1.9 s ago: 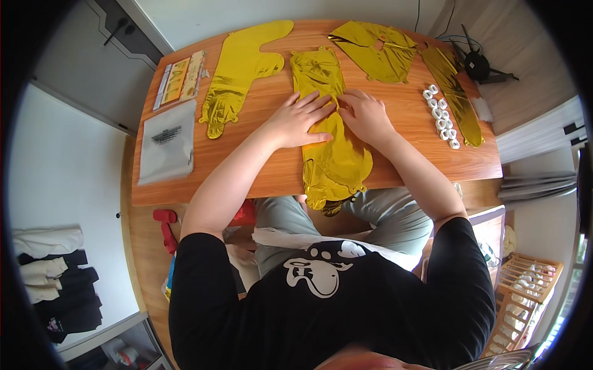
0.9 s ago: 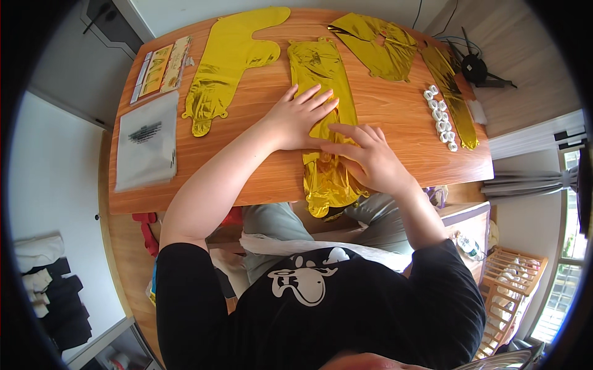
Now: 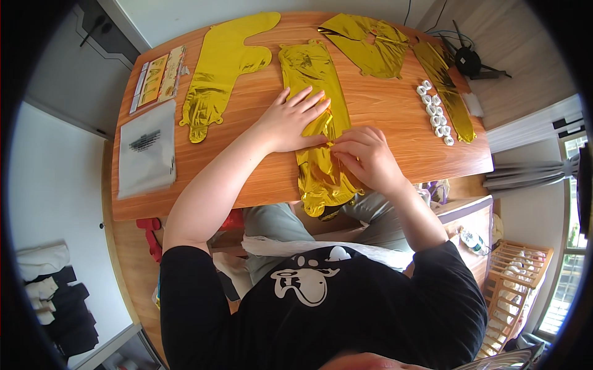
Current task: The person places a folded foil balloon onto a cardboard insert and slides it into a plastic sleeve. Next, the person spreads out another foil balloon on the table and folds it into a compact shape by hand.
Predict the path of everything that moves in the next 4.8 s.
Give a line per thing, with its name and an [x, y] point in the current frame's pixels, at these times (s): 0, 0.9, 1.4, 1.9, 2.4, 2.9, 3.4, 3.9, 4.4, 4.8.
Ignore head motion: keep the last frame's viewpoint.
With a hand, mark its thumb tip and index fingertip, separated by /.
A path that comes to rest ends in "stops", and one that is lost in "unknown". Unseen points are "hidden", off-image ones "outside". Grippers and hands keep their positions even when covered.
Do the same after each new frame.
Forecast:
gold foil balloon with red sticker: [322, 129] [322, 128] [322, 128] [322, 126] [325, 147] [325, 159] [328, 161] stops
right hand: [340, 158]/[336, 151] [342, 184]/[325, 121] [354, 131]/[345, 108] [351, 126]/[341, 115] [361, 180]/[346, 164] [351, 199]/[334, 191] [355, 202]/[340, 195] [358, 196]/[351, 187] [361, 194]/[351, 187] [352, 207]/[337, 202]

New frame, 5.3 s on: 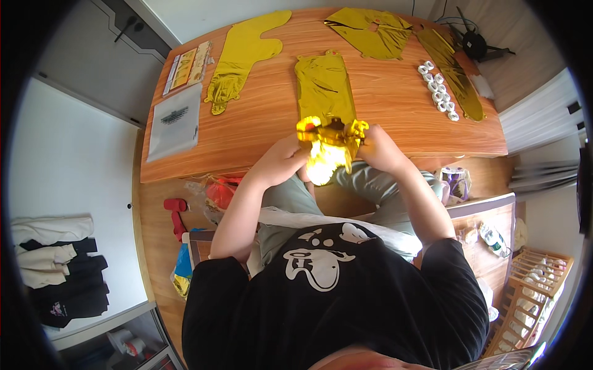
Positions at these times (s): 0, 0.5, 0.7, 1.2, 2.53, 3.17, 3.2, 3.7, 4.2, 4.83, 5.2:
gold foil balloon with red sticker: [327, 116] [323, 101] [324, 102] [323, 103] [327, 103] [327, 103] [327, 103] [329, 106] [334, 111] [335, 115] [334, 126]
left hand: [314, 155]/[322, 143] [312, 137]/[305, 124] [311, 144]/[303, 120] [307, 151]/[292, 113] [331, 171]/[340, 148] [327, 170]/[341, 150] [329, 170]/[341, 150] [338, 173]/[345, 151] [322, 172]/[316, 140] [315, 168]/[320, 122] [307, 168]/[318, 135]
right hand: [350, 148]/[341, 137] [336, 130]/[336, 122] [336, 130]/[336, 122] [336, 134]/[340, 121] [360, 148]/[365, 128] [363, 152]/[367, 140] [363, 151]/[366, 139] [362, 160]/[359, 144] [373, 160]/[369, 146] [369, 164]/[361, 119] [374, 159]/[355, 131]

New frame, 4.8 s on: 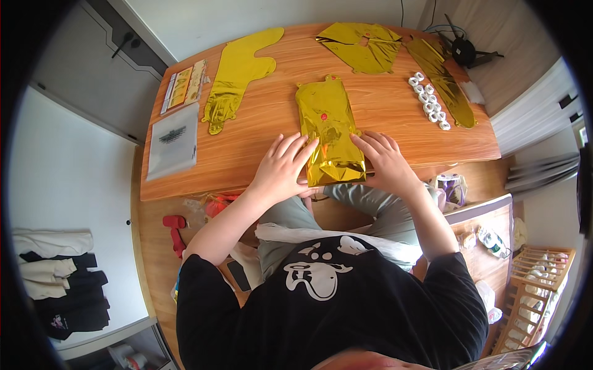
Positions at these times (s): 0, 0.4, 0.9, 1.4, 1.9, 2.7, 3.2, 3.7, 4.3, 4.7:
gold foil balloon with red sticker: [330, 132] [329, 143] [328, 144] [328, 146] [329, 144] [327, 120] stops
left hand: [312, 185]/[315, 140] [304, 185]/[314, 152] [302, 176]/[312, 154] [301, 179]/[312, 153] [303, 174]/[313, 156] [303, 143]/[289, 113] [304, 139]/[293, 112] [331, 135]/[339, 107] [333, 145]/[338, 110] unknown
right hand: [364, 178]/[355, 135] [369, 173]/[349, 147] [366, 165]/[348, 148] [362, 170]/[345, 151] [357, 169]/[345, 153] [343, 129]/[358, 104] [339, 126]/[359, 101] [338, 126]/[358, 100] [352, 140]/[360, 119] [357, 144]/[366, 119]

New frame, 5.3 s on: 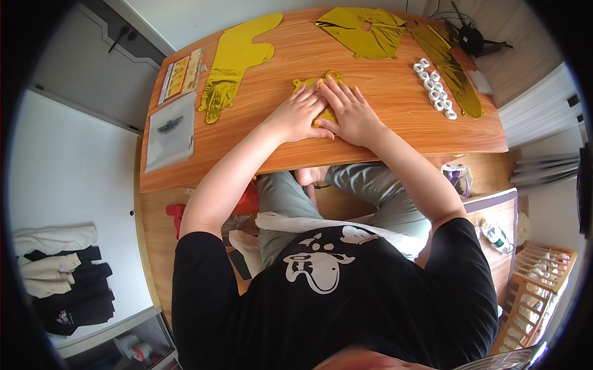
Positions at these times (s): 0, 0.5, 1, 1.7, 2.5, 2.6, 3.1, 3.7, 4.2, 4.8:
left hand: [328, 133]/[328, 92] [303, 142]/[301, 92] [334, 113]/[315, 74] [343, 127]/[329, 91] [344, 129]/[331, 94] [343, 130]/[331, 95] [343, 129]/[328, 93] [305, 142]/[308, 94] [302, 145]/[309, 83] [343, 167]/[339, 115]

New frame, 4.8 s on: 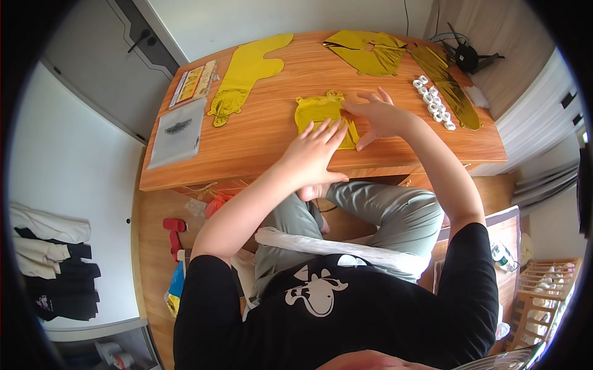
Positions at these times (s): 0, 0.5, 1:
gold foil balloon with red sticker: [325, 120] [327, 138] [318, 140]
left hand: [344, 177]/[342, 125] [316, 159]/[322, 139] [309, 113]/[309, 99]
right hand: [361, 151]/[344, 103] [354, 165]/[349, 136] [346, 135]/[345, 105]

